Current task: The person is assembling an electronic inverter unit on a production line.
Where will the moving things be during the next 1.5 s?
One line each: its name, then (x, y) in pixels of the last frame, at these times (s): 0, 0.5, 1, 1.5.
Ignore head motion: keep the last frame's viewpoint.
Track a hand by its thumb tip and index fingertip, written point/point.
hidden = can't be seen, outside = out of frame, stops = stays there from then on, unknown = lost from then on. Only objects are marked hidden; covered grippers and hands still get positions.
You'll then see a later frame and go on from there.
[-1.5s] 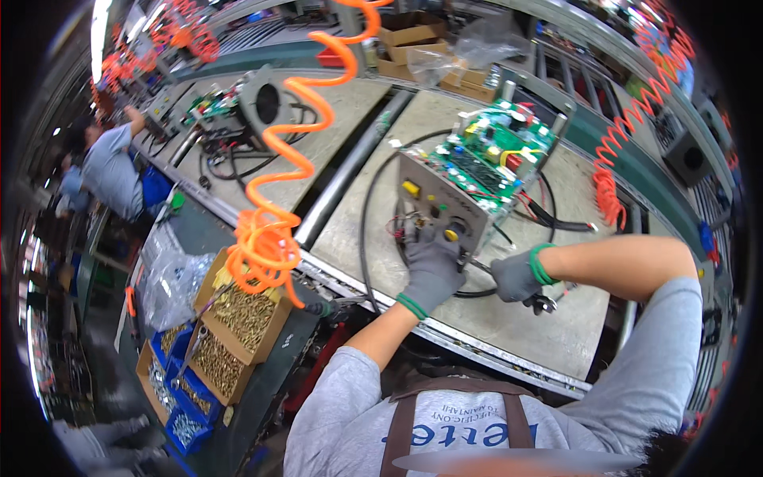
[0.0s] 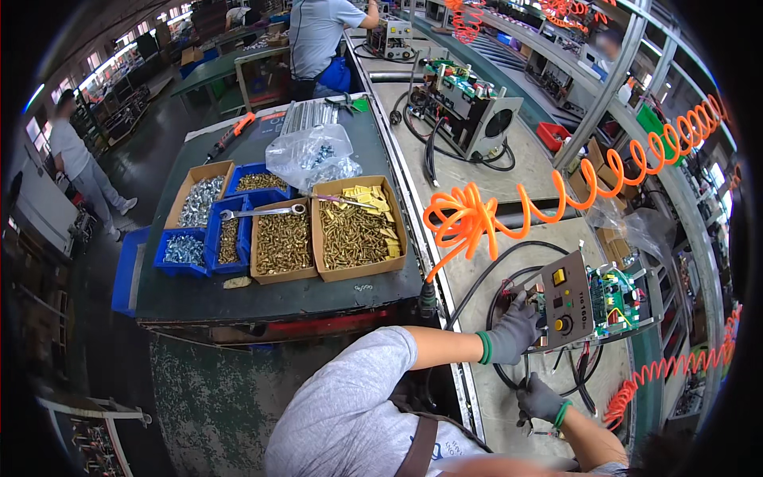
inverter unit with green circuit board: (593, 301) (585, 301) (594, 317) (594, 317)
silver metal wrench: (526, 382) (515, 377) (520, 367) (561, 418)
black power cable: (480, 278) (480, 278) (480, 278) (463, 285)
left hand: (516, 346)/(531, 329) (511, 345)/(517, 336) (495, 361)/(508, 325) (458, 384)/(458, 384)
right hand: (517, 391)/(522, 388) (506, 386)/(510, 386) (507, 379)/(503, 379) (546, 431)/(548, 424)

